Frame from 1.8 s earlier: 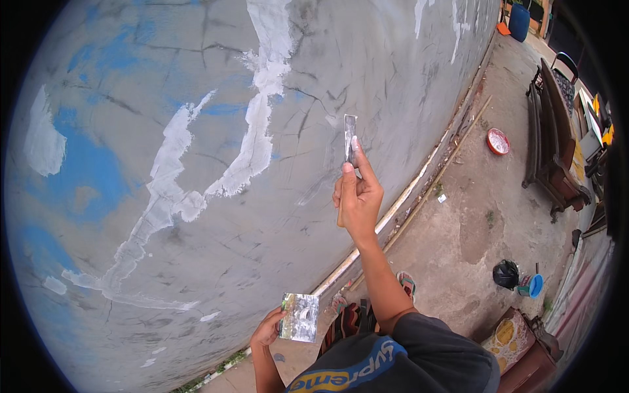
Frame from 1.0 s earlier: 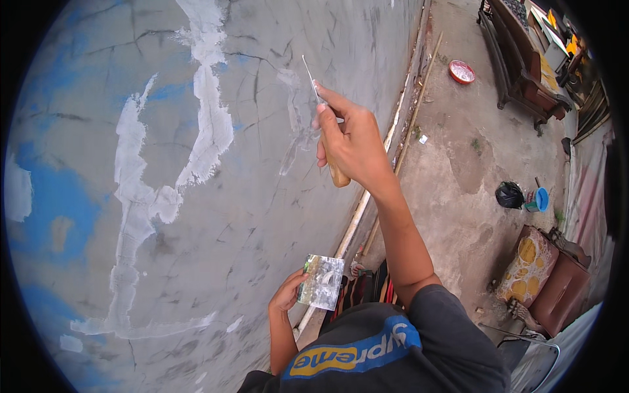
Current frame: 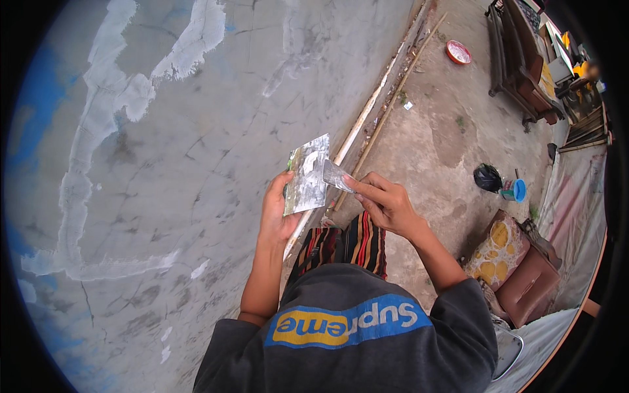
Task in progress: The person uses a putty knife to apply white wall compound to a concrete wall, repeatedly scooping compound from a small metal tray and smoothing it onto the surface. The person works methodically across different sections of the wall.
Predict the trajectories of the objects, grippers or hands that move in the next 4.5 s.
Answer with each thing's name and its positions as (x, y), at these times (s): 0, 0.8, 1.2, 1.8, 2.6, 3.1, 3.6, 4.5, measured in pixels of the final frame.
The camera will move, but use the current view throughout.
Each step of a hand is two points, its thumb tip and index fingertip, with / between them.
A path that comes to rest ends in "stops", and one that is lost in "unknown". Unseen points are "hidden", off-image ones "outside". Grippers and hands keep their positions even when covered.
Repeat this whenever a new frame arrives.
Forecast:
putty knife with wooden handle: (352, 186) (346, 200) (354, 185) (356, 174) (362, 173) (347, 175) (384, 175) (360, 190)
small flat metal tray: (307, 175) (291, 179) (307, 184) (300, 186) (302, 185) (315, 193) (306, 192) (310, 192)
left hand: (291, 170)/(304, 166) (274, 173)/(286, 169) (288, 177)/(303, 171) (283, 179)/(296, 176) (286, 180)/(300, 176) (304, 182)/(316, 184) (282, 183)/(300, 173) (291, 180)/(299, 177)
right hand: (358, 197)/(344, 177) (353, 204)/(343, 190) (360, 176)/(342, 174) (360, 179)/(349, 166) (358, 183)/(359, 157) (352, 183)/(344, 171) (386, 178)/(382, 167) (366, 194)/(356, 179)

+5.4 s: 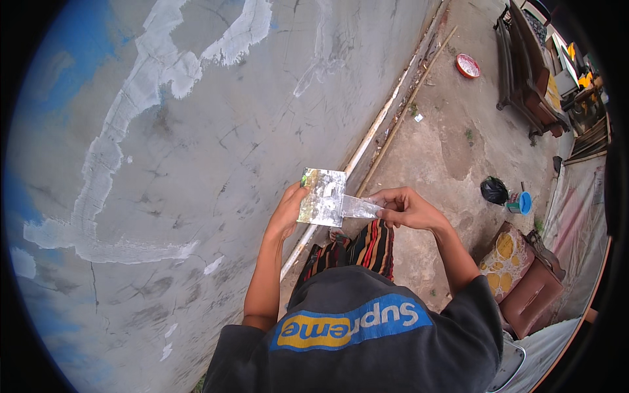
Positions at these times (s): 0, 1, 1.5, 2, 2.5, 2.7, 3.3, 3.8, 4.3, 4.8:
putty knife with wooden handle: (374, 210) (336, 120) (345, 109) (340, 102) (340, 93) (337, 91) (345, 89) (335, 95) (352, 97) (351, 95)
small flat metal tray: (322, 197) (240, 249) (236, 250) stops
left hand: (307, 187)/(315, 182) (221, 242)/(222, 254) (217, 243)/(218, 254) (216, 246)/(216, 257) (218, 248)/(219, 256) (216, 248)/(218, 255) (218, 244)/(221, 250) stops
right hand: (381, 212)/(367, 200) (344, 113)/(339, 102) (351, 100)/(346, 91) (345, 99)/(341, 88) (338, 96)/(339, 85) (335, 97)/(337, 84) (348, 98)/(343, 86) (329, 103)/(335, 88) (352, 99)/(350, 90) (352, 97)/(350, 88)

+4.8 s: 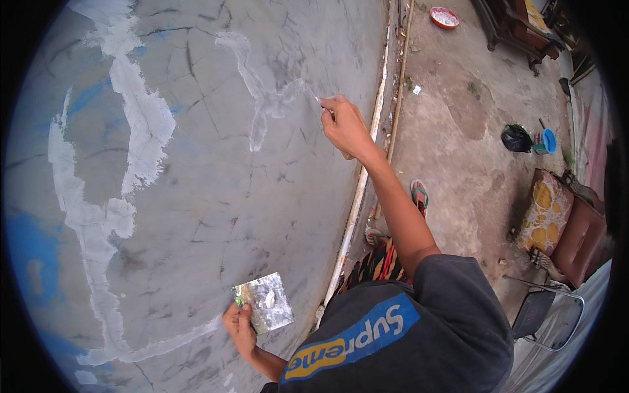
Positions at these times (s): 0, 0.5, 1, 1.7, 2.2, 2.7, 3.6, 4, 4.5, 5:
putty knife with wooden handle: (324, 109) (312, 116) (322, 111) (327, 121) (328, 123) (317, 127) (328, 125) (329, 120) (331, 121) (319, 132)
right hand: (326, 112)/(321, 102) (314, 119)/(311, 105) (322, 112)/(319, 103) (327, 126)/(323, 113) (324, 125)/(324, 114) (314, 130)/(315, 116) (323, 126)/(321, 116) (328, 124)/(324, 110) (328, 123)/(324, 112) (313, 135)/(312, 120)

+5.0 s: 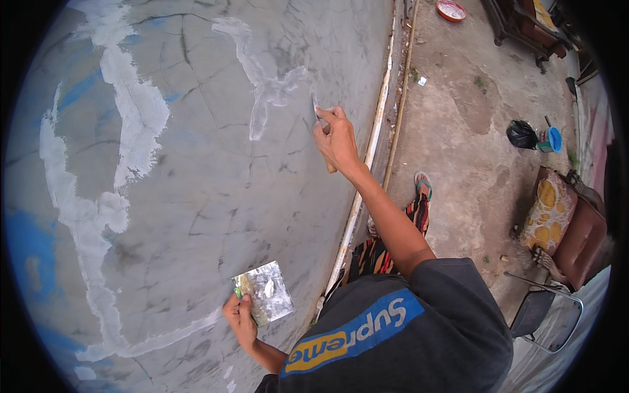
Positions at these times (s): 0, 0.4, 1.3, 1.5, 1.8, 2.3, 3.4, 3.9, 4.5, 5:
putty knife with wooden handle: (320, 122) (327, 119) (331, 123) (337, 133) (325, 131) (313, 142) (326, 141) (331, 139) (330, 128) (332, 127)
right hand: (315, 124)/(314, 110) (322, 116)/(321, 104) (328, 120)/(322, 110) (336, 127)/(328, 118) (324, 132)/(320, 117) (313, 137)/(310, 121) (321, 138)/(320, 126) (328, 140)/(322, 128) (328, 123)/(324, 111) (327, 124)/(323, 112)

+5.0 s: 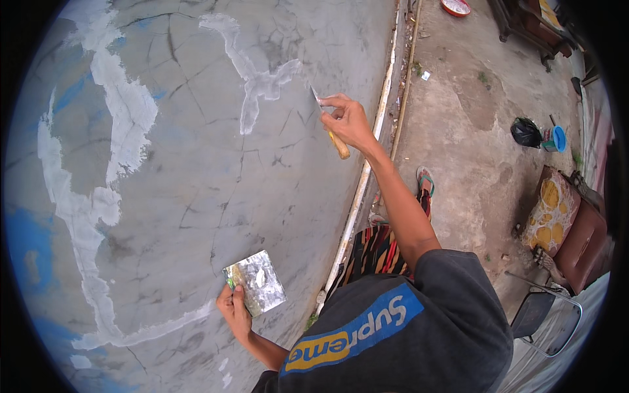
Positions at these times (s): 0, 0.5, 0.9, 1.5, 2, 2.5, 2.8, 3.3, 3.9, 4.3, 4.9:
putty knife with wooden handle: (327, 119) (329, 122) (362, 172) (389, 230) (466, 202) (492, 153) (493, 155) (485, 180) (481, 166) (481, 133) (449, 184)
small flat metal tray: (255, 283) (254, 284) (274, 275) (339, 230) (406, 209) (441, 209) (436, 207) (435, 204) (431, 201) (406, 182) (402, 177)
left hand: (237, 285)/(243, 291) (237, 285)/(243, 286) (254, 274)/(261, 267) (315, 226)/(328, 216) (382, 208)/(391, 197) (424, 196)/(426, 194) (417, 192)/(411, 190) (426, 188)/(422, 188) (417, 186)/(413, 185) (391, 187)/(395, 183) (396, 183)/(401, 178)
right hand: (322, 115)/(318, 104) (326, 119)/(318, 111) (363, 162)/(350, 151) (398, 240)/(377, 231) (481, 201)/(462, 197) (497, 147)/(489, 144) (497, 151)/(491, 145) (489, 178)/(486, 176) (487, 164)/(482, 159) (483, 138)/(471, 129) (457, 190)/(451, 179)

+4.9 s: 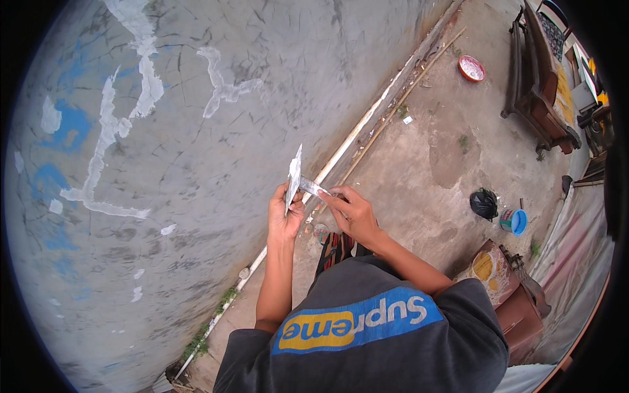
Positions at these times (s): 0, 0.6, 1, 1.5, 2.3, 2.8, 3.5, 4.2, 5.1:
putty knife with wooden handle: (322, 194) (339, 182) (382, 164) (363, 195) (376, 188) (337, 195) (377, 176) (280, 146) (280, 128)
small flat metal tray: (294, 178) (307, 193) (312, 197) (316, 196) (305, 196) (310, 198) (266, 219) (165, 195) (168, 193)
left hand: (287, 180)/(293, 178) (302, 188)/(311, 188) (297, 183)/(307, 184) (303, 184)/(311, 187) (291, 194)/(294, 186) (303, 198)/(302, 201) (249, 214)/(255, 206) (147, 193)/(153, 190) (152, 192)/(157, 193)
right hand: (330, 202)/(322, 190) (339, 172)/(337, 182) (381, 165)/(376, 156) (362, 198)/(358, 188) (383, 196)/(373, 182) (356, 203)/(341, 192) (385, 177)/(371, 166) (277, 146)/(282, 134) (277, 133)/(280, 123)

